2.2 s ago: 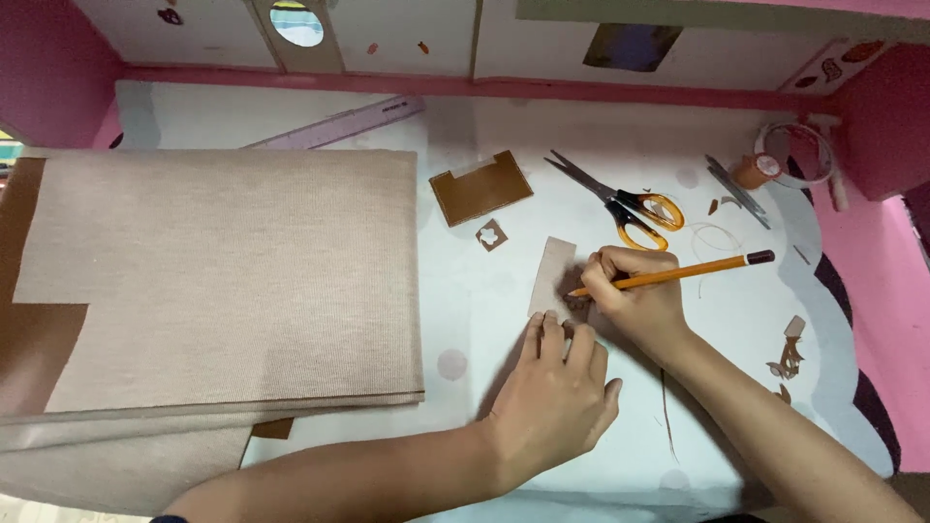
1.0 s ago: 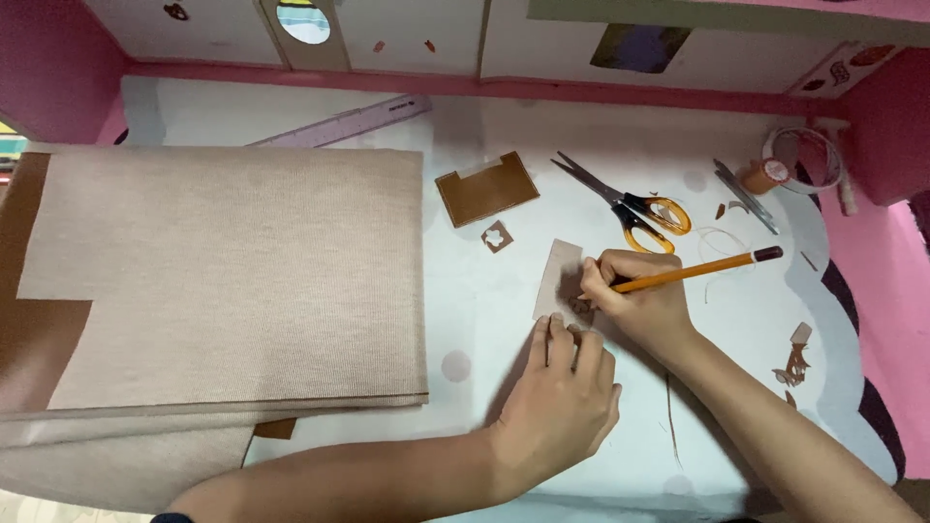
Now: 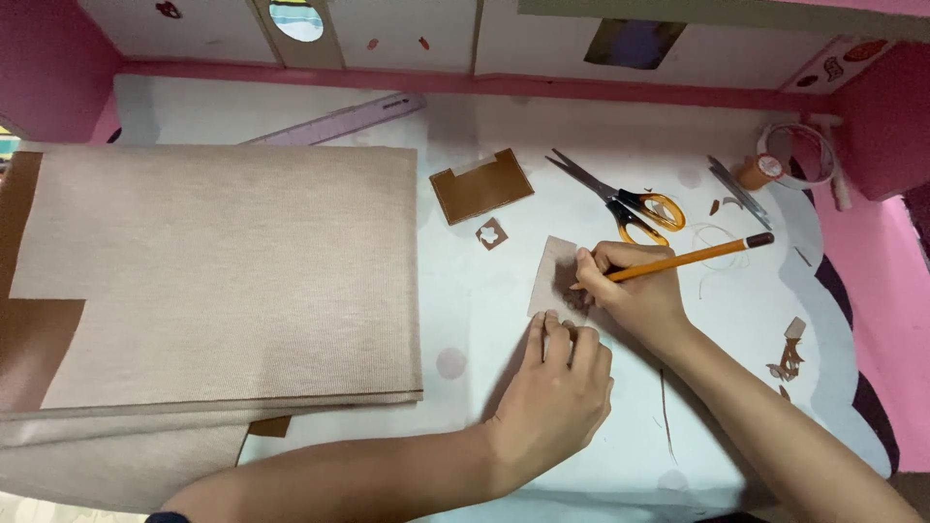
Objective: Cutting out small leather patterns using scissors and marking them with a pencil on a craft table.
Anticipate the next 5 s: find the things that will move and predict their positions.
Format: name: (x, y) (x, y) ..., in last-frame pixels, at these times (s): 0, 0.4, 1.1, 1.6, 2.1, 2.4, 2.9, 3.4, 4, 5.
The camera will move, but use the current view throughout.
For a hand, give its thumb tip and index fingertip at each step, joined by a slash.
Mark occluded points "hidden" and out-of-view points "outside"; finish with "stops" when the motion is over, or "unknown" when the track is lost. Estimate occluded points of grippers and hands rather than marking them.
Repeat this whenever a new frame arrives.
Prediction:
orange pencil: (673, 261) (673, 260) (676, 274) (676, 265) (675, 276) (678, 280) (675, 285) (675, 284) (678, 266) (620, 198)
left hand: (608, 377)/(583, 349) (607, 377)/(583, 350) (593, 376)/(584, 349) (592, 375)/(581, 355) (590, 374)/(585, 354) (588, 374)/(583, 354) (587, 373)/(584, 354) (587, 373)/(584, 349) (608, 380)/(584, 341) (563, 296)/(538, 237)
right hand: (580, 252)/(602, 295) (578, 252)/(606, 295) (584, 261)/(623, 293) (583, 254)/(608, 297) (580, 253)/(606, 297) (584, 255)/(616, 298) (595, 271)/(619, 297) (597, 270)/(618, 296) (586, 250)/(617, 298) (615, 224)/(639, 234)

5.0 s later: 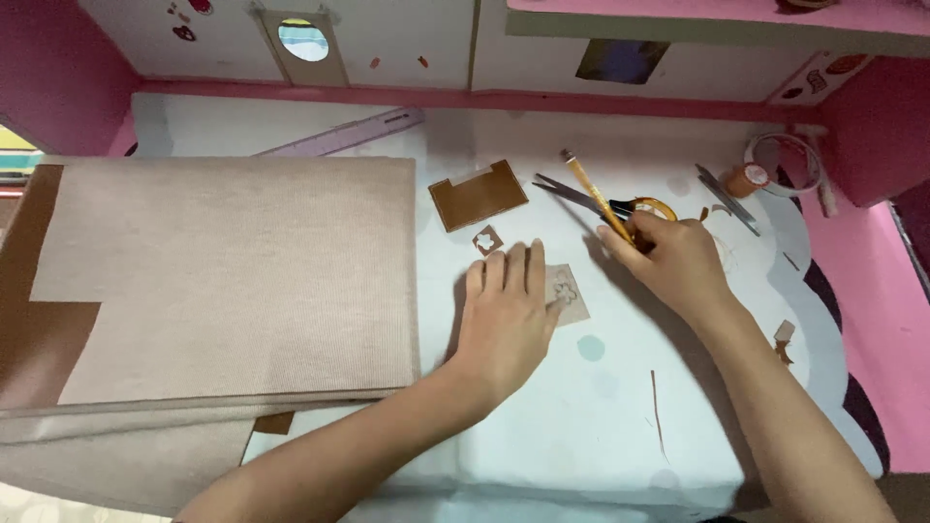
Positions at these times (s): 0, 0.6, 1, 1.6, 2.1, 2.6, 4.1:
orange pencil: (606, 211) (575, 251) stops
orange and black scissors: (609, 209) (603, 205) (626, 202) (574, 276) (563, 280) (566, 279) (577, 266)
beige-backed brown leather scrap: (557, 295) (544, 287) (521, 185) (487, 188) (502, 194) (504, 193) (532, 174)
left hand: (557, 302)/(534, 247) (550, 306)/(530, 268) (532, 205)/(504, 182) (493, 199)/(484, 198) (514, 201)/(501, 194) (510, 203)/(499, 194) (525, 210)/(521, 211)
right hand: (605, 235)/(629, 245) (632, 227)/(635, 208) (651, 234)/(665, 210) (563, 314)/(569, 329) (547, 316)/(566, 331) (553, 312)/(573, 330) (561, 296)/(579, 320)

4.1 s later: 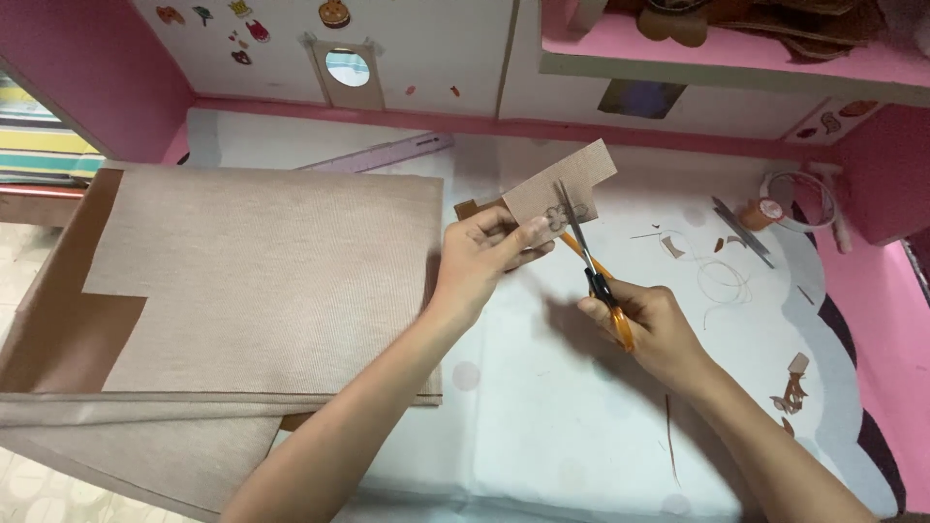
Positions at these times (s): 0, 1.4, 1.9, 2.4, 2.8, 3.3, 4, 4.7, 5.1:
orange and black scissors: (594, 278) (588, 290) (590, 287) (588, 285) (586, 289) (591, 288) (598, 283) (632, 247) (573, 262)
beige-backed brown leather scrap: (557, 189) (559, 213) (559, 205) (564, 212) (560, 211) (558, 226) (538, 277) (520, 298) (520, 298)
left hand: (548, 222)/(544, 222) (529, 209)/(521, 201) (527, 214)/(521, 215) (535, 221)/(529, 218) (530, 216)/(523, 214) (542, 224)/(534, 217) (534, 217)/(531, 208) (526, 210)/(521, 200) (533, 216)/(532, 215)
right hand: (577, 306)/(594, 331) (584, 320)/(604, 339) (581, 316)/(601, 336) (576, 312)/(597, 336) (576, 318)/(598, 343) (582, 319)/(605, 343) (586, 313)/(610, 338) (606, 257)/(600, 284) (564, 284)/(555, 318)

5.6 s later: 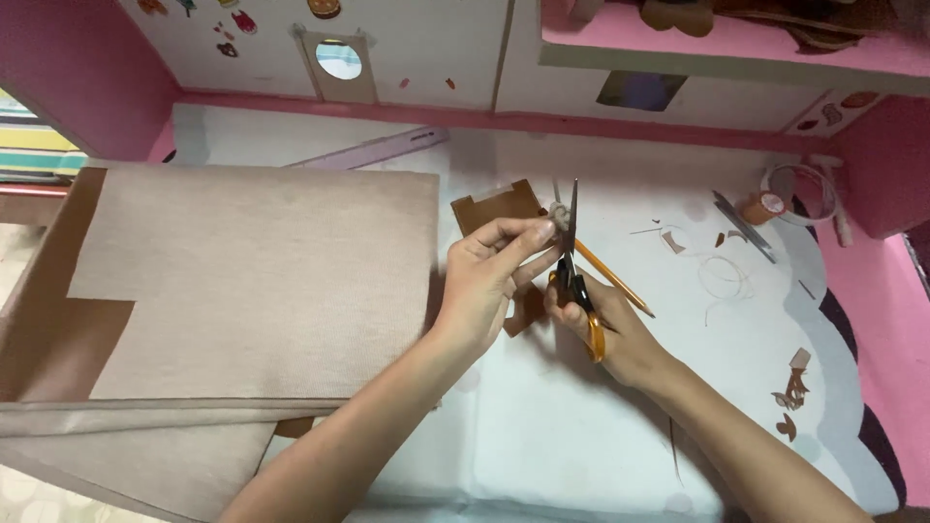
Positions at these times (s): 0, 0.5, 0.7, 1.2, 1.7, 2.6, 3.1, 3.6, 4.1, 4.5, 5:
right hand: (549, 298)/(551, 318) (562, 293)/(549, 318) (563, 296)/(553, 319) (566, 300)/(567, 322) (559, 300)/(566, 321) (558, 301)/(577, 330) (559, 304)/(578, 330) (566, 305)/(582, 331) (567, 299)/(583, 330) (564, 293)/(577, 326) (558, 296)/(570, 329)

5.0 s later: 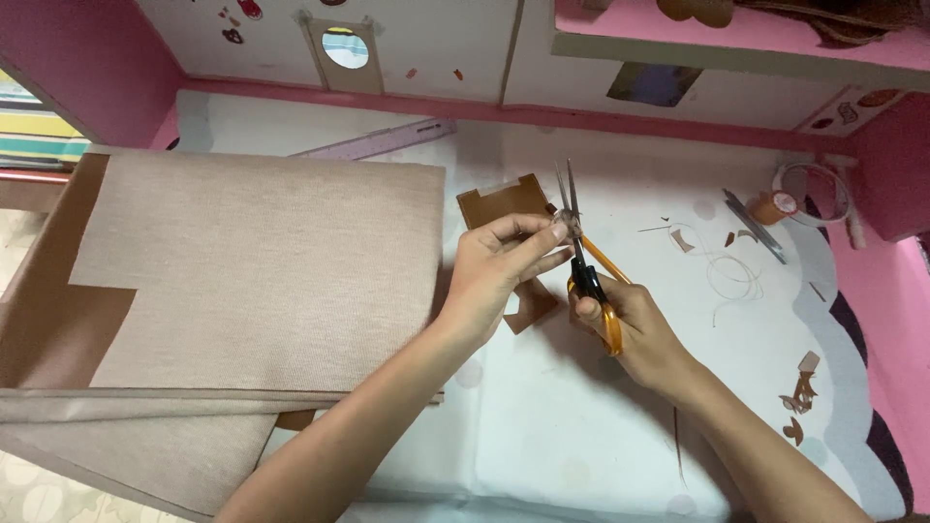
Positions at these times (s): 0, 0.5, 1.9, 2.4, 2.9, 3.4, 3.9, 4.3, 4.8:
small leather flower cutout: (567, 224) (566, 224) (551, 220) (543, 219) (541, 212) stops
left hand: (567, 230)/(565, 230) (568, 228)/(563, 229) (550, 215)/(547, 211) (543, 211)/(541, 210) (556, 222)/(551, 225) (560, 217)/(558, 219) (553, 217)/(552, 218) (549, 212)/(548, 214) (544, 210)/(543, 213)
right hand: (566, 292)/(577, 326) (566, 293)/(576, 329) (567, 296)/(584, 334) (567, 298)/(590, 336) (564, 300)/(589, 335) (567, 294)/(586, 330) (568, 292)/(587, 332) (567, 296)/(587, 336) (570, 297)/(594, 339)

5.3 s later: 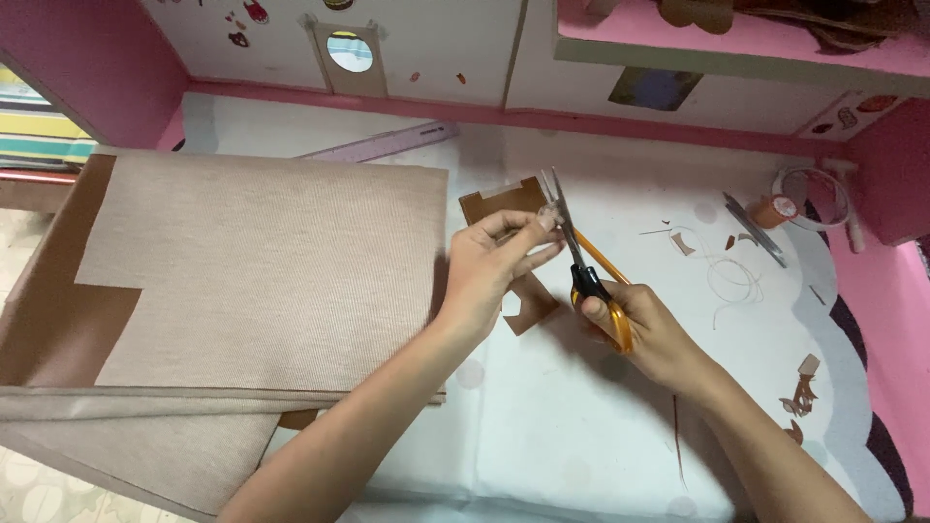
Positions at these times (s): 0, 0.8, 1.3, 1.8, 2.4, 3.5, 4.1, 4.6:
small leather flower cutout: (552, 215) (556, 220) (553, 214) (545, 216) (534, 217) (540, 208) (552, 214) (551, 214)
left hand: (553, 220)/(550, 221) (564, 230)/(559, 239) (552, 218)/(554, 226) (540, 214)/(543, 218) (531, 209)/(534, 214) (547, 215)/(543, 222) (559, 222)/(555, 227) (550, 221)/(550, 221)

